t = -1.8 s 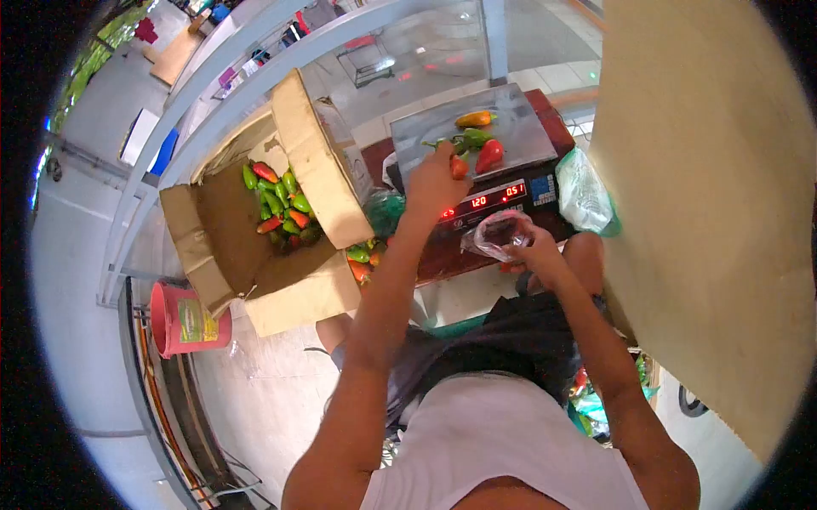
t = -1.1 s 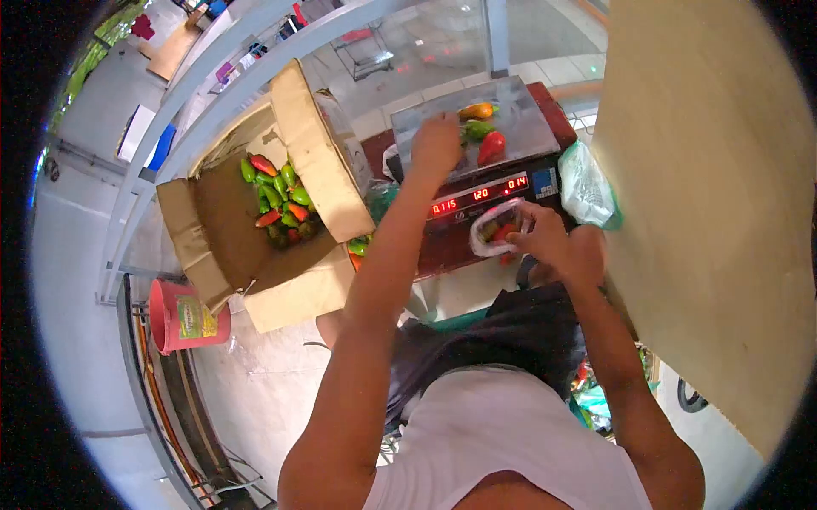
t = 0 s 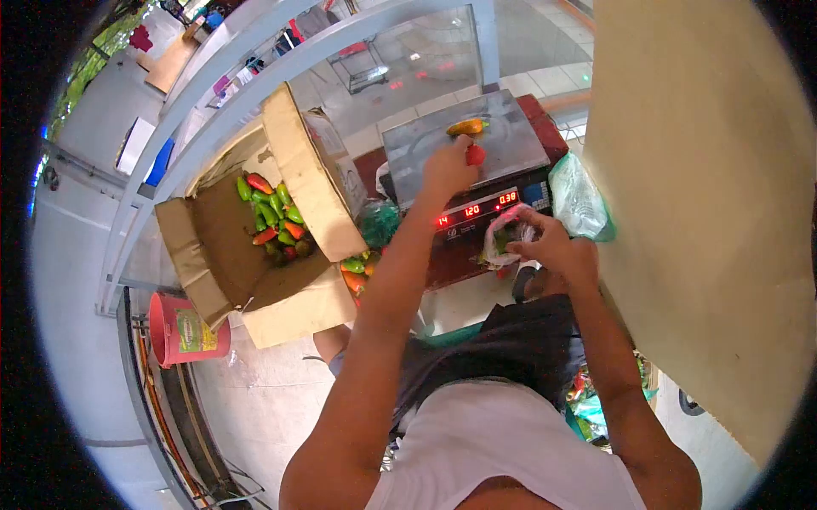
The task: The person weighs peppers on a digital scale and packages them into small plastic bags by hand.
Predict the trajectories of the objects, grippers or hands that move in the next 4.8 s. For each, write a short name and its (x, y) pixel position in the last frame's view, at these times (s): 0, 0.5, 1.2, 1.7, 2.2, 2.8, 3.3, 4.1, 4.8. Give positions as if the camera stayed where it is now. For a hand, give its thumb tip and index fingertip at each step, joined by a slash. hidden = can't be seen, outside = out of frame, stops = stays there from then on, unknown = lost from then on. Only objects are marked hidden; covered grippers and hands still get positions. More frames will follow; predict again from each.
clear plastic bag: (507, 238) (498, 233) (508, 233) (482, 301) (465, 395) (496, 355) (475, 393) (452, 417) (455, 385)
yellow-orange pepper: (466, 127) (466, 127) (498, 238) hidden hidden hidden (487, 390) (490, 421) hidden
large red pepper: (474, 156) (481, 173) (486, 240) (490, 314) (497, 439) (509, 424) (520, 409) (430, 423) hidden
green pepper: (503, 242) (503, 233) (486, 270) (468, 305) (468, 433) (493, 332) (476, 368) (483, 426) hidden
left hand: (484, 172)/(475, 144) (484, 188)/(489, 177) (493, 240)/(495, 226) (500, 275)/(492, 254) (466, 330)/(450, 322) (499, 414)/(497, 401) (396, 380)/(408, 369) (416, 404)/(414, 403) (432, 383)/(446, 372)
right hand: (508, 249)/(513, 218) (505, 247)/(508, 210) (514, 247)/(523, 205) (505, 277)/(507, 248) (464, 419)/(460, 420) (522, 363)/(511, 360) (499, 354)/(506, 346) (514, 407)/(498, 393) (474, 353)/(450, 311)

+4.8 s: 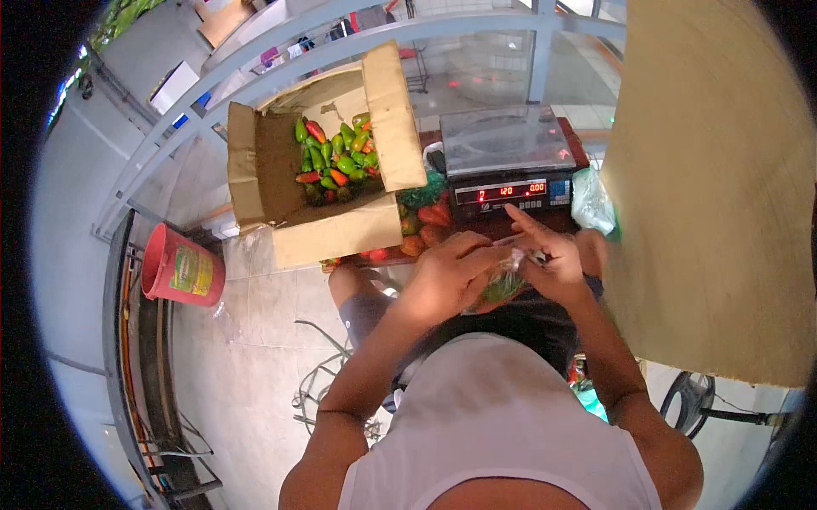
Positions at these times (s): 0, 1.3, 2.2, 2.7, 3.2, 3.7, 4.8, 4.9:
clear plastic bag: (502, 279) (506, 251) (511, 282) (538, 287) (615, 387) hidden hidden hidden
teal plastic bag packet: (590, 400) (590, 400) (590, 400) (590, 400) (590, 400) (615, 394) (608, 390) (609, 390)
left hand: (487, 267)/(505, 250) (503, 262)/(490, 223) (515, 283)/(517, 256) (533, 247)/(538, 237) (532, 285)/(533, 274) (523, 298)/(525, 285) (498, 288)/(500, 275) (497, 285)/(499, 273)
right hand: (516, 263)/(508, 213) (512, 244)/(509, 237) (515, 278)/(517, 270) (589, 261)/(572, 237) (619, 392)/(622, 375) (585, 432)/(584, 414) (617, 394)/(620, 391) (616, 388)/(618, 385)

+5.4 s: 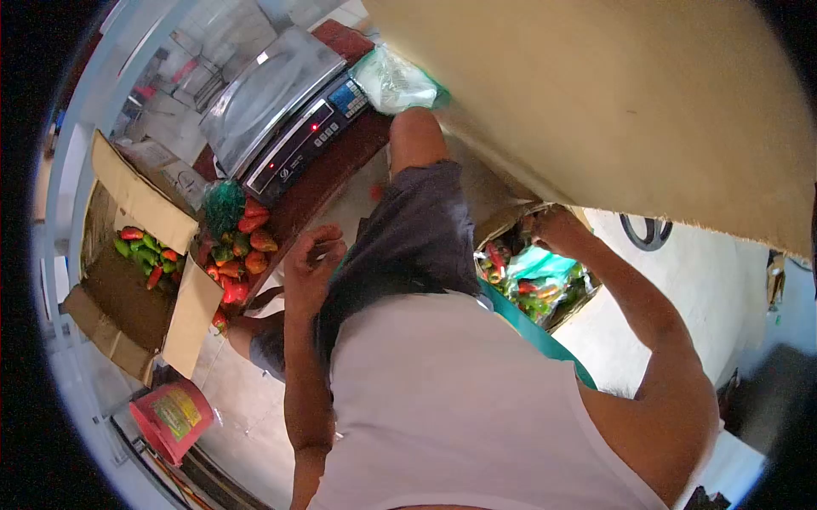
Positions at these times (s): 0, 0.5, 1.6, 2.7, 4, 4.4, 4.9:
clear plastic bag: hidden (489, 249) (256, 253) (258, 309) (262, 258) (279, 277) (249, 293)
left hand: (341, 246)/(335, 230) (479, 236)/(478, 222) (244, 285)/(229, 281) (242, 295)/(225, 278) (237, 263)/(215, 270) (280, 296)/(288, 281) (226, 311)/(220, 282)
right hand: (535, 242)/(538, 235) (503, 234)/(498, 223) (409, 100)/(404, 91) (287, 277)/(260, 261) (289, 219)/(298, 229) (245, 269)/(241, 241) (249, 289)/(245, 278)

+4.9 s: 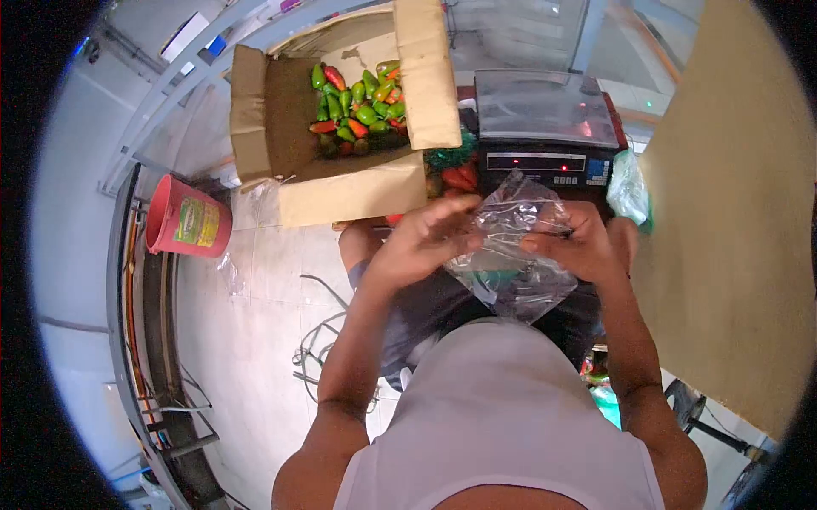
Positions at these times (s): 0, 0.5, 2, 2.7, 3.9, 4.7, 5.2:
clear plastic bag: (514, 249) (458, 216) (529, 239) (523, 232) (489, 231) (490, 243) (583, 191)
left hand: (474, 239)/(481, 213) (340, 221)/(344, 225) (498, 263)/(497, 252) (490, 271)/(488, 272) (470, 240)/(463, 251) (456, 245)/(443, 215) (359, 134)/(356, 115)
right hand: (523, 248)/(526, 237) (573, 224)/(566, 221) (548, 248)/(545, 223) (547, 243)/(539, 217) (528, 244)/(520, 242) (535, 244)/(522, 224) (604, 221)/(615, 205)

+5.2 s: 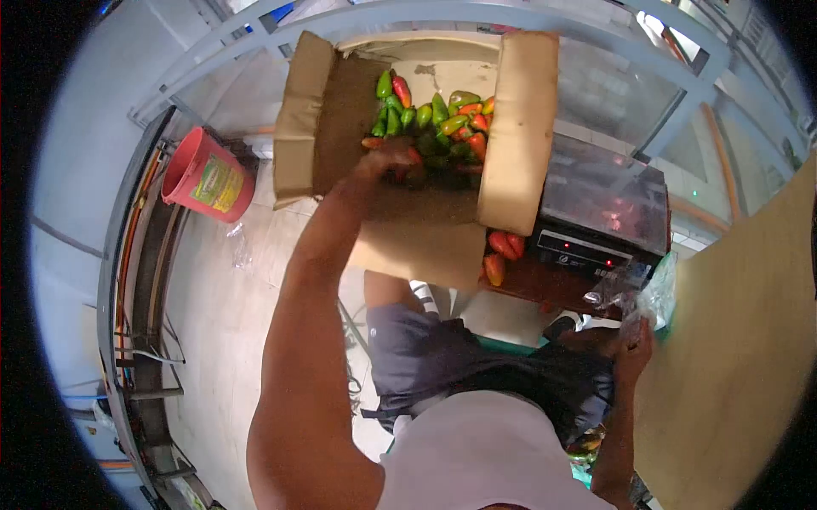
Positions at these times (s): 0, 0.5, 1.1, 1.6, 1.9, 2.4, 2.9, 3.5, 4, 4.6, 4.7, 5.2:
clear plastic bag: (620, 293) (641, 296) (632, 295) (638, 298) (640, 296) (641, 293) (633, 303) (619, 312) (621, 318) (631, 309) (632, 309) (632, 298)
orange-red pepper with green stem: hidden hidden (646, 194) (627, 185) (637, 186) (626, 184) stops
green-orange pepper: hidden hidden (642, 211) (610, 208) stops
small green pepper: hidden hidden hidden hidden (606, 181) (606, 181) (606, 180) (588, 184) (631, 158) (431, 163) (431, 163) hidden
bright green pepper: hidden hidden hidden hidden hidden hidden hidden hidden hidden hidden (428, 138) (602, 109)
left hand: (414, 164)/(415, 140) (411, 179)/(409, 167) (642, 224)/(651, 184) (641, 194)/(630, 184) (643, 179)/(632, 175) (648, 178)/(642, 172) (619, 177)/(609, 163) (593, 173)/(595, 160) (618, 171)/(633, 136) (430, 138)/(422, 133) (438, 142)/(426, 136) (596, 124)/(591, 91)
right hand: (630, 329)/(644, 315) (642, 323)/(656, 310) (636, 326)/(650, 315) (639, 326)/(653, 312) (640, 325)/(655, 311) (640, 324)/(656, 309) (640, 331)/(643, 321) (633, 334)/(634, 330) (640, 340)/(636, 335) (637, 333)/(633, 328) (641, 334)/(635, 328) (637, 330)/(640, 319)

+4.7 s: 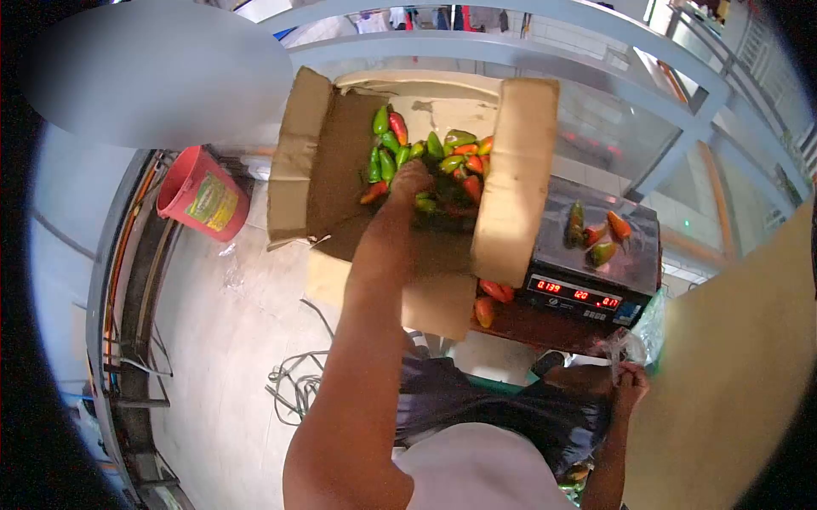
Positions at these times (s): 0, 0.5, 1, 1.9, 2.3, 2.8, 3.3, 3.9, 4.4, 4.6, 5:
clear plastic bag: (620, 349) (620, 340) (628, 345) (617, 344) (623, 341) (607, 334) (618, 339) (618, 322) (621, 331) (621, 337) (624, 358)
orange-red pepper with green stem: (618, 226) (618, 226) (618, 226) (618, 226) (618, 226) (618, 226) (618, 226) (622, 232) (643, 271) (616, 330) (606, 363)
green-orange pepper: (600, 254) (600, 254) (600, 254) (629, 260) (629, 335) hidden hidden hidden hidden hidden hidden
slim red-orange pepper: (594, 235) (594, 235) (594, 235) (594, 235) (594, 235) (597, 230) (613, 311) hidden hidden hidden hidden
long dark green pepper: (574, 226) (574, 226) (574, 226) (574, 226) (574, 226) (579, 214) (626, 317) hidden hidden hidden hidden
bright green pepper: (423, 177) (599, 174) hidden hidden (633, 341) (609, 333) hidden hidden hidden hidden hidden
left hand: (432, 182)/(421, 175) (591, 189)/(588, 156) (631, 260)/(626, 246) (621, 269)/(635, 268) (626, 357)/(653, 327) (600, 236)/(590, 221) (613, 332)/(623, 321) (620, 238)/(629, 222) (647, 288)/(648, 266) (606, 333)/(614, 318) (613, 327)/(618, 314)
right hand: (628, 373)/(623, 367) (625, 369)/(628, 360) (628, 375)/(640, 360) (616, 376)/(630, 356) (612, 360)/(628, 334) (603, 349)/(616, 322) (625, 344)/(640, 313) (617, 342)/(639, 309) (626, 348)/(645, 316) (629, 346)/(648, 315) (671, 358)/(675, 354)

